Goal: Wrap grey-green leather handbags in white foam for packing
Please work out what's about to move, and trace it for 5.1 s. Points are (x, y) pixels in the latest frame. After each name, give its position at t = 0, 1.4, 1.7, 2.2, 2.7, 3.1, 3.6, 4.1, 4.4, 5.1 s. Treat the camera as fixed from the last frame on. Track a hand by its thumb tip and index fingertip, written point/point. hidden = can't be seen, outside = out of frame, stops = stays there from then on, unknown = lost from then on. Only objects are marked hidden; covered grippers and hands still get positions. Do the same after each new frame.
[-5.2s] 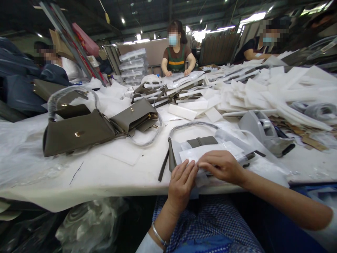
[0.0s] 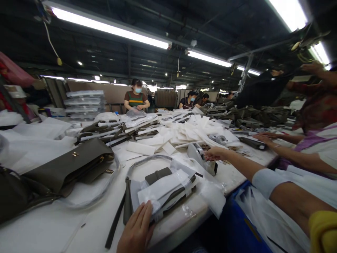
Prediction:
piece of clear tape: hidden (216, 172) (222, 181) (187, 194) (151, 203) (147, 203) (147, 205) (145, 204) (145, 199) hidden
right hand: (203, 153)/(205, 156) (215, 170)/(215, 171) (219, 174)/(219, 175) (193, 203)/(189, 202) (159, 209)/(161, 205) (156, 205)/(156, 205) (154, 205)/(153, 204) (152, 206)/(149, 195) (147, 199)/(145, 186) (148, 204)/(136, 180)

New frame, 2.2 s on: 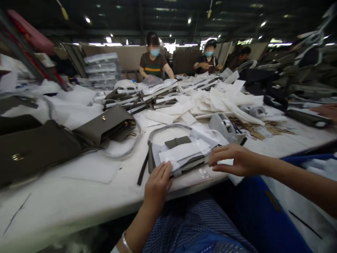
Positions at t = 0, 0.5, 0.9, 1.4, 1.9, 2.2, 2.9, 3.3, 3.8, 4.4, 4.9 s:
grey-green handbag wrapped in foam: (180, 154) (178, 155) (180, 158) (181, 156) (180, 154) (181, 153) (178, 157) (176, 155) (179, 154) (179, 154) (197, 148)
piece of clear tape: (209, 162) (171, 163) (167, 163) (167, 164) (165, 163) (164, 160) hidden hidden hidden hidden hidden
left hand: (169, 175)/(172, 164) (171, 175)/(171, 164) (170, 174)/(171, 164) (170, 175)/(172, 165) (171, 176)/(175, 168) (171, 175)/(174, 168) (170, 176)/(175, 167) (167, 176)/(176, 167) (150, 152)/(146, 149) (140, 125)/(146, 129) (175, 112)/(169, 117)
right hand: (215, 170)/(210, 169) (179, 170)/(180, 167) (175, 165)/(175, 165) (172, 165)/(171, 164) (171, 166)/(168, 157) (166, 160)/(165, 150) (167, 164)/(156, 144) (161, 150)/(158, 145) (202, 140)/(202, 135) (208, 135)/(206, 130) (209, 140)/(207, 133)

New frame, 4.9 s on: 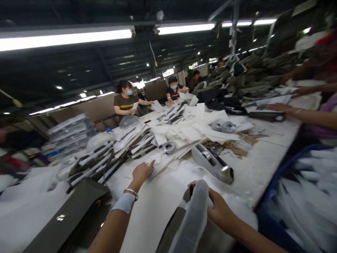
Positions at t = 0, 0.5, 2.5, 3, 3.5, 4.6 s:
grey-green handbag wrapped in foam: (187, 223) (174, 249) hidden hidden hidden outside
coiled strap in plastic: (151, 171) (147, 181) hidden hidden hidden (148, 231)
brown and cream paper strip: hidden hidden hidden hidden (227, 141) outside
left hand: (154, 161)/(150, 168) (147, 183)/(147, 184) unknown
right hand: (196, 204)/(192, 187) (198, 205)/(193, 184) (230, 148)/(232, 148) (230, 151)/(230, 151) (228, 142)/(227, 143) outside

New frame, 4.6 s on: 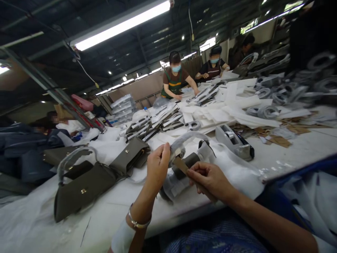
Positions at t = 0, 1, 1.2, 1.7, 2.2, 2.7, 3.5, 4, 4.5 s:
grey-green handbag wrapped in foam: (187, 172) (192, 177) (191, 179) (189, 178) (188, 179) (188, 178) (185, 183) (186, 182) (189, 185)
coiled strap in plastic: (176, 153) (177, 161) (177, 163) (175, 161) (179, 163) (178, 173) (175, 174) stops
brown and cream paper strip: (182, 166) (223, 163) (223, 162) (222, 160) (184, 167) (191, 181) (172, 157) (193, 173) (185, 168)
left hand: (168, 145)/(165, 159) (167, 152)/(165, 167) (167, 153)/(165, 168) (167, 150)/(168, 164) (171, 154)/(172, 167) (171, 160)/(176, 166) (178, 167)/(177, 160) (178, 171)/(176, 162) (182, 176)/(181, 166)
right hand: (187, 171)/(191, 176) (227, 166)/(225, 166) unknown

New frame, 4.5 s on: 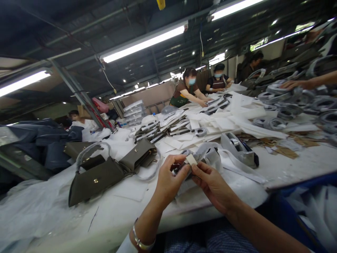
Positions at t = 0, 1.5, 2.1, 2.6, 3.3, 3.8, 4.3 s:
grey-green handbag wrapped in foam: (194, 174) (201, 180) (195, 170) (194, 167) (192, 169) (189, 173) (193, 169)
coiled strap in plastic: (182, 164) (189, 158) (180, 155) (180, 152) (180, 153) stops
brown and cream paper strip: (191, 160) (191, 159) (184, 154) (183, 151) (184, 150) (185, 153) (187, 155)
piece of clear tape: hidden hidden hidden (248, 146) (219, 157) (187, 153) (190, 156)
left hand: (188, 166)/(187, 159) (188, 165)/(186, 157) (186, 157)/(181, 153) (185, 153)/(181, 152) (184, 153)/(181, 151) (187, 159)/(184, 156) (187, 161)/(185, 158)
right hand: (193, 166)/(190, 163) (195, 163)/(192, 162) (242, 144)/(242, 148) (245, 143)/(244, 147) (222, 156)/(219, 159) (188, 156)/(191, 162) (193, 159)/(194, 163)

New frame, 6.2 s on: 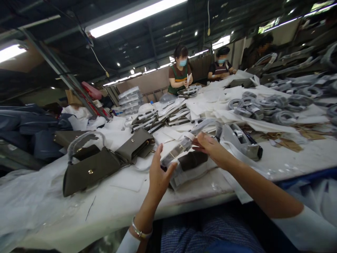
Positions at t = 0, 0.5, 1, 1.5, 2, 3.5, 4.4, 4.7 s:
grey-green handbag wrapped in foam: (192, 163) (184, 152) (185, 152) (185, 152) (187, 149) (184, 153) (182, 156) (181, 157)
coiled strap in plastic: (183, 144) (175, 135) stops
brown paper strip: hidden hidden hidden hidden (264, 127) (220, 168) (192, 156) (197, 160)
left hand: (175, 162)/(162, 146) (192, 173)/(188, 155) (178, 159)/(175, 151) (171, 155)/(168, 151) (181, 153)/(178, 150) (201, 148)/(200, 145) (166, 141)/(163, 140) (165, 140)/(162, 139)
right hand: (197, 137)/(192, 136) (206, 146)/(201, 140) (243, 134)/(239, 133) (268, 140)/(267, 139) (268, 127)/(267, 130) (207, 147)/(206, 155) (189, 146)/(189, 151) (190, 148)/(192, 153)

